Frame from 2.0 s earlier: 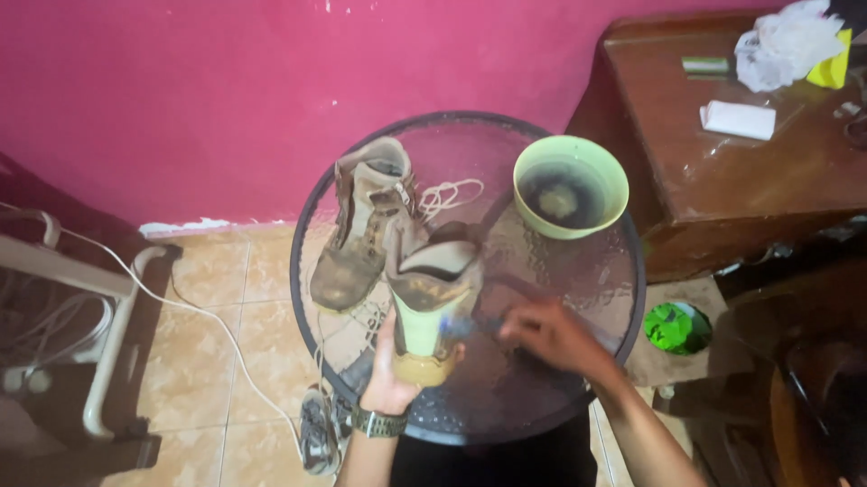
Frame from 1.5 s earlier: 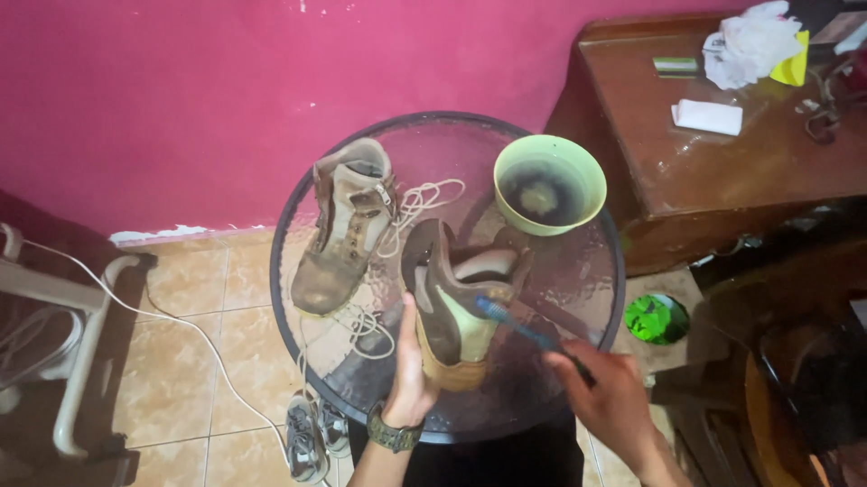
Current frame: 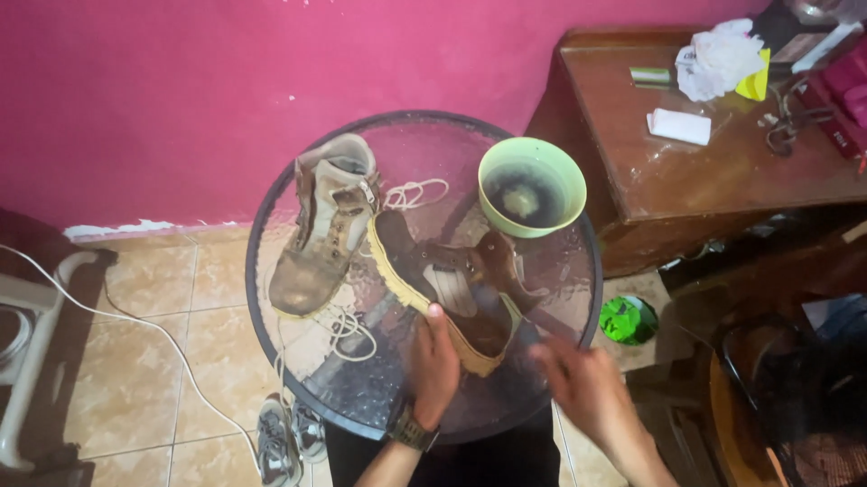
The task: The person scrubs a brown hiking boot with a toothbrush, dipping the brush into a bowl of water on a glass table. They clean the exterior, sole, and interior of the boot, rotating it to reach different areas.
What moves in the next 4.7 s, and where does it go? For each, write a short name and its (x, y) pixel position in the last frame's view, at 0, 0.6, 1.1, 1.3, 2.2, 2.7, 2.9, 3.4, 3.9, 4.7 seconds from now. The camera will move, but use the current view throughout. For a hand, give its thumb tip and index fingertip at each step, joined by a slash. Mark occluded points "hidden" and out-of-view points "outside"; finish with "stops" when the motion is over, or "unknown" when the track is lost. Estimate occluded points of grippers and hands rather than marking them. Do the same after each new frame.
blue toothbrush: (522, 325) (513, 316) (536, 294) (483, 335) (477, 295) (480, 296) (468, 321) (518, 311) (526, 287) (543, 312)
left hand: (432, 310)/(443, 305) (441, 318)/(451, 324) (449, 326)/(455, 324) (447, 328)/(454, 334) (451, 326)/(455, 343) (445, 323)/(452, 328) (441, 323)/(449, 335) (432, 314)/(441, 302) (434, 318)/(449, 315) (427, 315)/(445, 302)
right hand: (537, 355)/(540, 357) (535, 351)/(536, 358) (544, 334)/(552, 342) (504, 359)/(521, 375) (491, 322)/(509, 338) (494, 326)/(512, 342) (489, 342)/(499, 354) (538, 342)/(552, 357) (544, 316)/(557, 342) (558, 339)/(562, 353)

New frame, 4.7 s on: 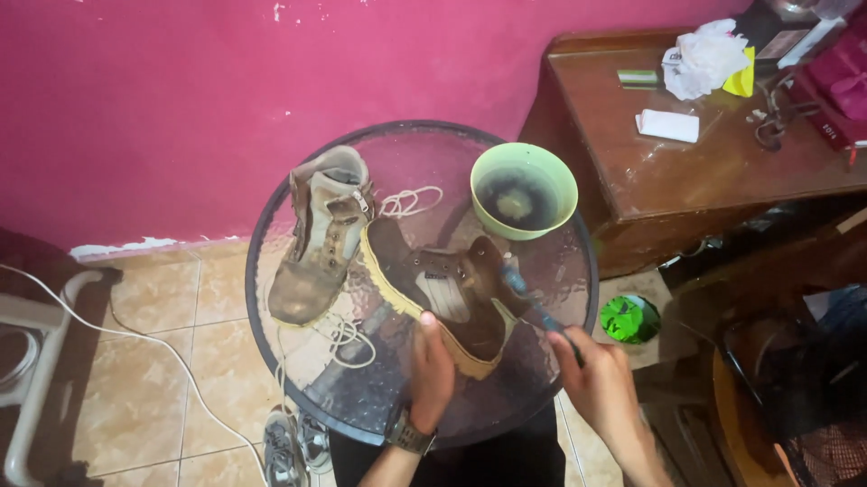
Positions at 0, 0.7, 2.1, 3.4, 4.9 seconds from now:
brown hiking boot: (442, 292) (437, 292) (421, 303) (418, 291) (406, 291)
blue toothbrush: (539, 313) (501, 355) (457, 366) (436, 359) (452, 280)
left hand: (425, 318)/(442, 306) (394, 312)/(416, 293) (373, 339)/(373, 317) (426, 335)/(428, 334) (392, 333)/(382, 349)
right hand: (554, 339)/(559, 352) (519, 369)/(528, 375) (474, 369)/(487, 371) (434, 401)/(430, 398) (465, 298)/(463, 306)

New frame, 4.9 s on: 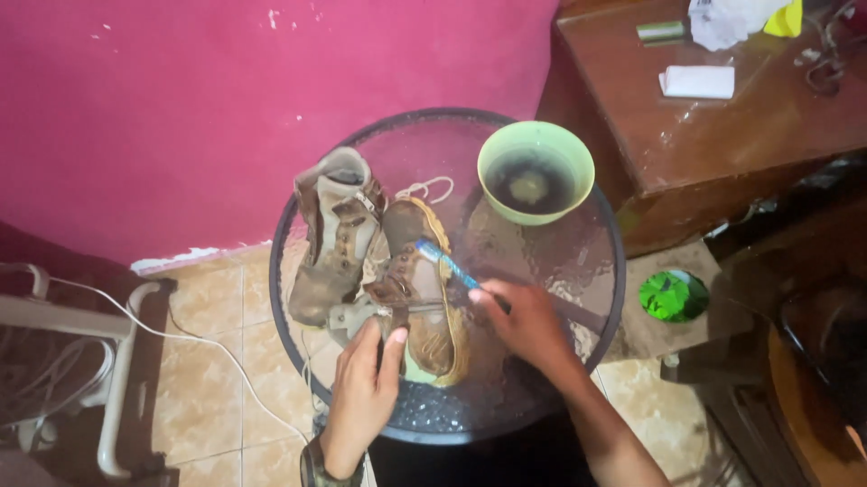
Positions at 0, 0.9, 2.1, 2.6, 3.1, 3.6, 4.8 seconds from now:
brown hiking boot: (410, 291) (412, 290) (434, 293) (463, 315) (464, 320) (474, 302) (463, 310)
blue toothbrush: (461, 275) (468, 271) (506, 289) (545, 306) (550, 323) (541, 333) (565, 198)
left hand: (398, 335)/(390, 350) (414, 329)/(409, 334) (456, 341)/(429, 346) (401, 358)/(442, 317) (441, 340)/(412, 317) (433, 293)/(428, 314) (412, 297)/(420, 305)
right hand: (474, 293)/(475, 300) (484, 287)/(479, 296) (521, 303)/(519, 307) (569, 317)/(571, 325) (573, 334)/(572, 343) (563, 345)/(564, 353) (582, 229)/(583, 215)

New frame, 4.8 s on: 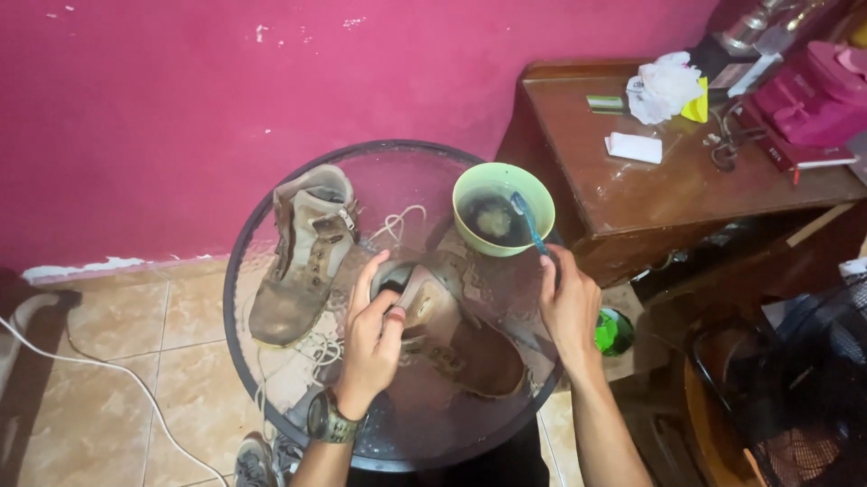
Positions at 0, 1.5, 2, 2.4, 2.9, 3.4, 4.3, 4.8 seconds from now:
blue toothbrush: (534, 231) (541, 234) (511, 345) (529, 245) (553, 222) (470, 347) (455, 354) (454, 295)
left hand: (395, 313)/(401, 322) (396, 299)/(400, 314) (403, 299)/(407, 282) (413, 313)/(412, 283) (405, 326)/(412, 293) (390, 323)/(405, 306) (382, 335)/(408, 305) (383, 330)/(409, 304)
right hand: (548, 260)/(549, 248) (556, 271)/(553, 254) (532, 373)/(524, 355) (544, 266)/(547, 256) (566, 260)/(562, 243) (495, 365)/(489, 350) (499, 356)/(498, 353) (490, 308)/(493, 312)

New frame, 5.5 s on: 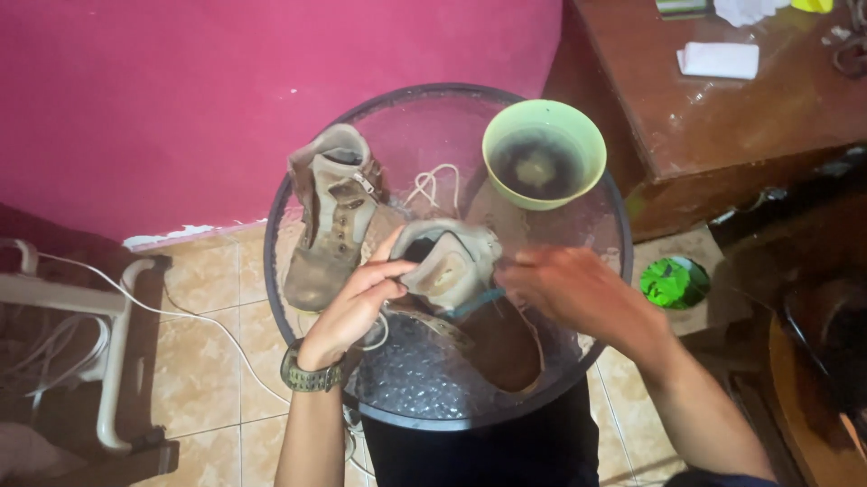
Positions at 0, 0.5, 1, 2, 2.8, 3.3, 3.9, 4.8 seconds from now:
blue toothbrush: (484, 298) (481, 273) (487, 272) (496, 300) (509, 297) (499, 274) (520, 245) (496, 298)
left hand: (404, 289)/(426, 269) (404, 284)/(436, 274) (418, 283)/(437, 273) (417, 268)/(431, 271) stops
right hand: (511, 292)/(516, 301) (524, 275)/(534, 278) (525, 269)/(523, 263) (536, 295)/(536, 301) (556, 296)/(556, 301) (544, 280)/(551, 284) (554, 262)/(557, 270) (539, 301)/(547, 304)

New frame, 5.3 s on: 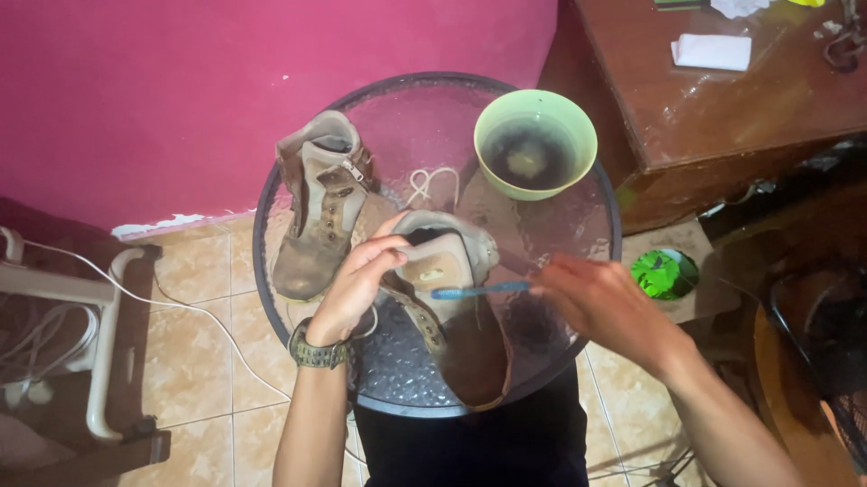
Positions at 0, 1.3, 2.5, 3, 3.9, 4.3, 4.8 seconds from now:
brown hiking boot: (450, 306) (452, 306) (449, 304) (455, 289) stops
blue toothbrush: (493, 288) (510, 330) (483, 326) (483, 305) (500, 325) (501, 323) (506, 334)
left hand: (404, 257)/(414, 261) (406, 258)/(416, 267) (425, 244)/(406, 266) (417, 229)/(408, 253) (412, 221)/(411, 238) (416, 219)/(411, 242) (419, 222)/(414, 235)
right hand: (537, 291)/(539, 301) (562, 344)/(566, 357) (488, 372)/(498, 365) (493, 352)/(506, 353) (521, 359)/(529, 364) (532, 347)/(527, 337) (532, 352)/(531, 354)

